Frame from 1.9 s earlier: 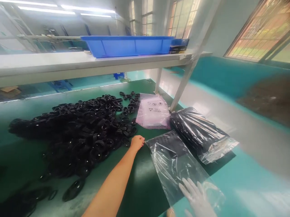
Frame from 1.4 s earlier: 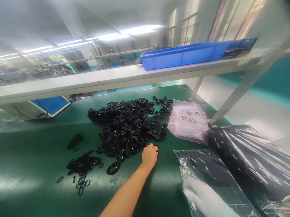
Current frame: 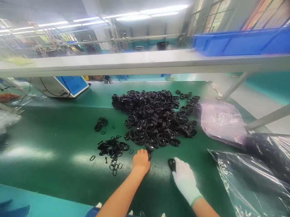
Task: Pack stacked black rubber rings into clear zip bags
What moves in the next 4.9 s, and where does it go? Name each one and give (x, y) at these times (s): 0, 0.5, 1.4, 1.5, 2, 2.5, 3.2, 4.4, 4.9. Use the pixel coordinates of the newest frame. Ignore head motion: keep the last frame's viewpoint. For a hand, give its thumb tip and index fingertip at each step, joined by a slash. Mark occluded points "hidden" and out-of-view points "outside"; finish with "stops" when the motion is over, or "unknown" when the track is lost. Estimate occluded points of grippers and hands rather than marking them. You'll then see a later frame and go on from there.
stack of black rubber rings: (172, 165) (174, 165) (172, 166) (173, 166) (172, 166) (171, 165) (167, 165) stops
left hand: (148, 163)/(147, 155) (156, 174)/(161, 158) (149, 150)/(153, 149) (147, 149)/(152, 149) (171, 164)/(167, 165) (158, 149)/(156, 139) (165, 181)/(164, 158) (161, 168)/(158, 170) (162, 180)/(162, 157)
right hand: (177, 173)/(175, 160) (174, 168)/(173, 163) (173, 168)/(173, 163) (173, 168)/(173, 163) (173, 166)/(174, 164) (170, 169)/(174, 165) (168, 167)/(174, 164) (164, 170)/(173, 162) (167, 166)/(174, 161)

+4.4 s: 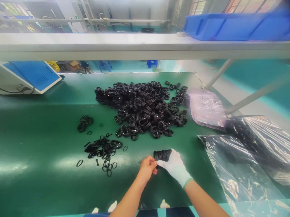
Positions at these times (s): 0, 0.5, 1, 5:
clear zip bag: (236, 172) (236, 172) (236, 172) (260, 177)
stack of black rubber rings: (162, 157) (163, 157) (164, 158) (246, 174)
left hand: (158, 161)/(155, 164) (160, 172)/(158, 150) (162, 172)/(158, 152) unknown
right hand: (161, 162)/(169, 153) (163, 158)/(169, 152) (160, 164)/(173, 149) (246, 183)/(253, 162)

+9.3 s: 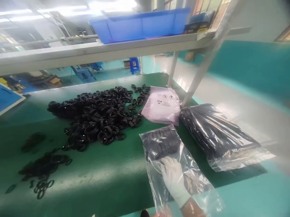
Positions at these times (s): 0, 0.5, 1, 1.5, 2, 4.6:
clear zip bag: (174, 169) (171, 165) (170, 165) (170, 164) (170, 165) (157, 166)
stack of black rubber rings: (163, 150) (163, 150) (163, 149) (163, 149) (163, 150) (155, 148)
right hand: (164, 165)/(161, 161) (154, 171)/(148, 165) (155, 171)/(148, 160) (155, 173)/(149, 162) (152, 168)/(147, 162) (144, 176)/(146, 179)

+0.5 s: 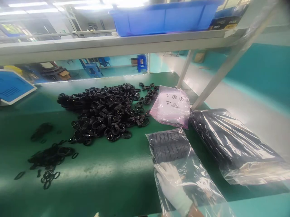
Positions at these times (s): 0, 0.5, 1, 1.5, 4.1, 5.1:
clear zip bag: (181, 171) (180, 171) (180, 169) (179, 170) (166, 170) (166, 170)
stack of black rubber rings: (171, 153) (172, 152) (172, 152) (171, 153) (165, 151) (165, 151)
right hand: (162, 174)/(156, 167) (162, 173)/(155, 162) (162, 176)/(157, 164) (159, 171)/(154, 164) (152, 179)/(153, 182) (109, 153)/(116, 146)

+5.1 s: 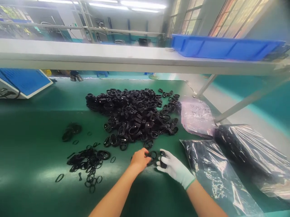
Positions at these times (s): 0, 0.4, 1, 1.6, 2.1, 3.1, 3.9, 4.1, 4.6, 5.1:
stack of black rubber rings: (163, 160) (166, 164) (162, 173) (165, 167) (162, 171) (157, 170) (157, 168) (157, 168) (157, 168) (154, 168)
left hand: (148, 158)/(147, 155) (149, 177)/(159, 159) (164, 185)/(164, 163) (152, 177)/(150, 162) (157, 183)/(152, 165) (147, 174)/(151, 158) (144, 174)/(144, 173) (144, 174)/(145, 174) (147, 177)/(149, 160) (152, 178)/(150, 160)
right hand: (163, 158)/(161, 151) (163, 165)/(165, 156) (160, 171)/(156, 163) (163, 164)/(164, 160) (161, 167)/(162, 165) (155, 170)/(157, 160) (156, 168)/(158, 160) (156, 169)/(158, 160) (157, 168)/(157, 160) (154, 167)/(155, 165)

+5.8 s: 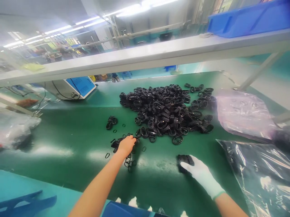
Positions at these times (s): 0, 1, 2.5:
left hand: (133, 143)/(135, 144) (177, 159)/(176, 163) (175, 162)/(172, 162)

